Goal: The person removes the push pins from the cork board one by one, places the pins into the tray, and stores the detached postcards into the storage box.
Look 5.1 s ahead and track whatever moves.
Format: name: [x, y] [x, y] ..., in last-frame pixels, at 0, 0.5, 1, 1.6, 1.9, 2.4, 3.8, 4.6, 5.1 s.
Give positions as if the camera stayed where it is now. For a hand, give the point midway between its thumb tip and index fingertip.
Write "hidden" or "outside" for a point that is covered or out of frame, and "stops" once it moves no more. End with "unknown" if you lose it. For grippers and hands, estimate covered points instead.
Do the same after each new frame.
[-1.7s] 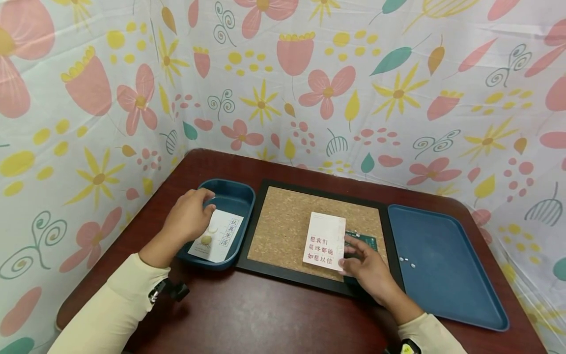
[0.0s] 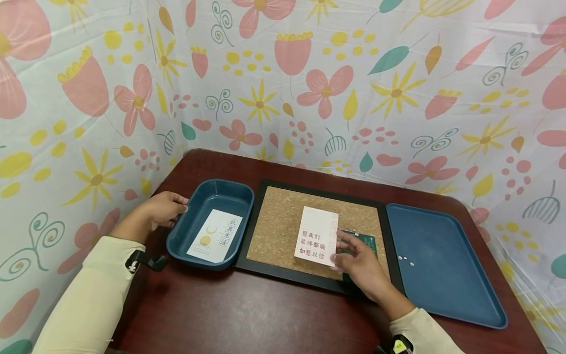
pale pink postcard with red characters: [317, 236] [311, 234] [306, 233] [297, 231] [293, 231] [286, 230] [269, 229] [259, 228] [255, 227]
right hand: [343, 243] [336, 242] [331, 241] [323, 239] [319, 239] [312, 238] [295, 236] [285, 236] [281, 235]

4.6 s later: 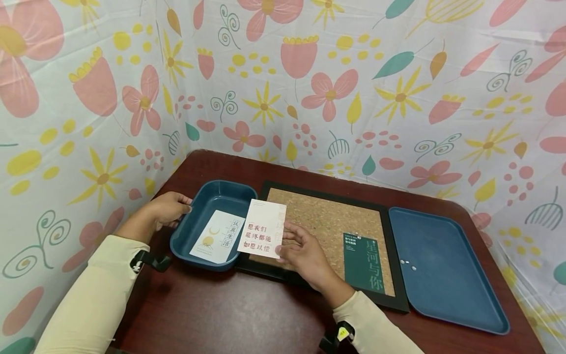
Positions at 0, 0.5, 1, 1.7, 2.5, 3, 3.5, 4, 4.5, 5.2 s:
pale pink postcard with red characters: [263, 229] [258, 228] [252, 228] [242, 228] [237, 231] [231, 236] stops
left hand: [201, 206] [202, 207] [201, 206] [202, 206] [202, 206] [201, 206] [200, 206] [200, 204] [200, 198] [236, 204]
right hand: [288, 237] [284, 236] [278, 236] [268, 235] [261, 236] [261, 238] [264, 240] [271, 242] [288, 241] [307, 239]

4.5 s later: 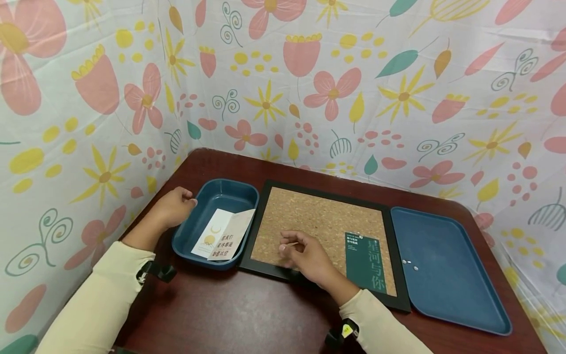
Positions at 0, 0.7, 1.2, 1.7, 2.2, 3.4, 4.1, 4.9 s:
left hand: [202, 197] [238, 203] [269, 224] [293, 252] [312, 277] [334, 296] [346, 297] [358, 298]
right hand: [289, 241] [309, 239] [322, 239] [332, 239] [343, 238] [360, 239] [367, 237] [370, 236]

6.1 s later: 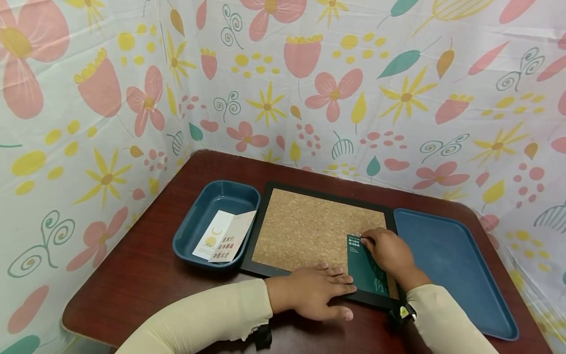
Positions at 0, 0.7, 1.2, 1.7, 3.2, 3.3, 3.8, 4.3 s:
small metallic push pin: [363, 237] [362, 237] [362, 236] [363, 237] [377, 239] [379, 239] [384, 240] [388, 241]
right hand: [371, 239] [372, 239] [373, 238] [373, 239] [387, 239] [388, 239] [394, 241] [398, 243]

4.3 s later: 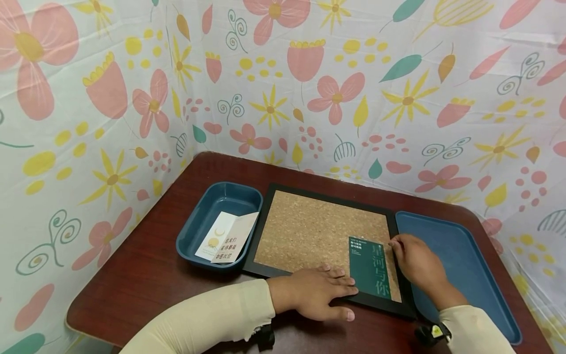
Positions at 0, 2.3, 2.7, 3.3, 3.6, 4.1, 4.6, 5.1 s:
small metallic push pin: [390, 243] [418, 254] [419, 254] hidden hidden hidden hidden hidden
right hand: [400, 245] [428, 254] [428, 255] [420, 259] [412, 264] [401, 272] [395, 273] [394, 274]

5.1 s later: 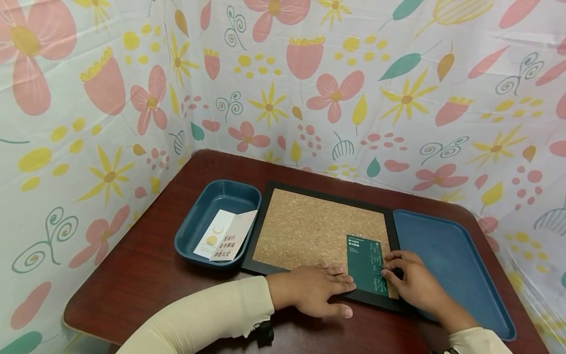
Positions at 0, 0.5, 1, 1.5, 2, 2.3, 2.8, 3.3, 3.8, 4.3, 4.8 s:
dark green postcard: [366, 265] [366, 265] [363, 260] [364, 258] [364, 258] [364, 257] [367, 249] [366, 249] [363, 247] [361, 247] [357, 244]
right hand: [392, 272] [392, 271] [389, 264] [391, 262] [393, 261] [393, 261] [394, 256] [394, 257] [391, 255] [390, 254] [385, 253]

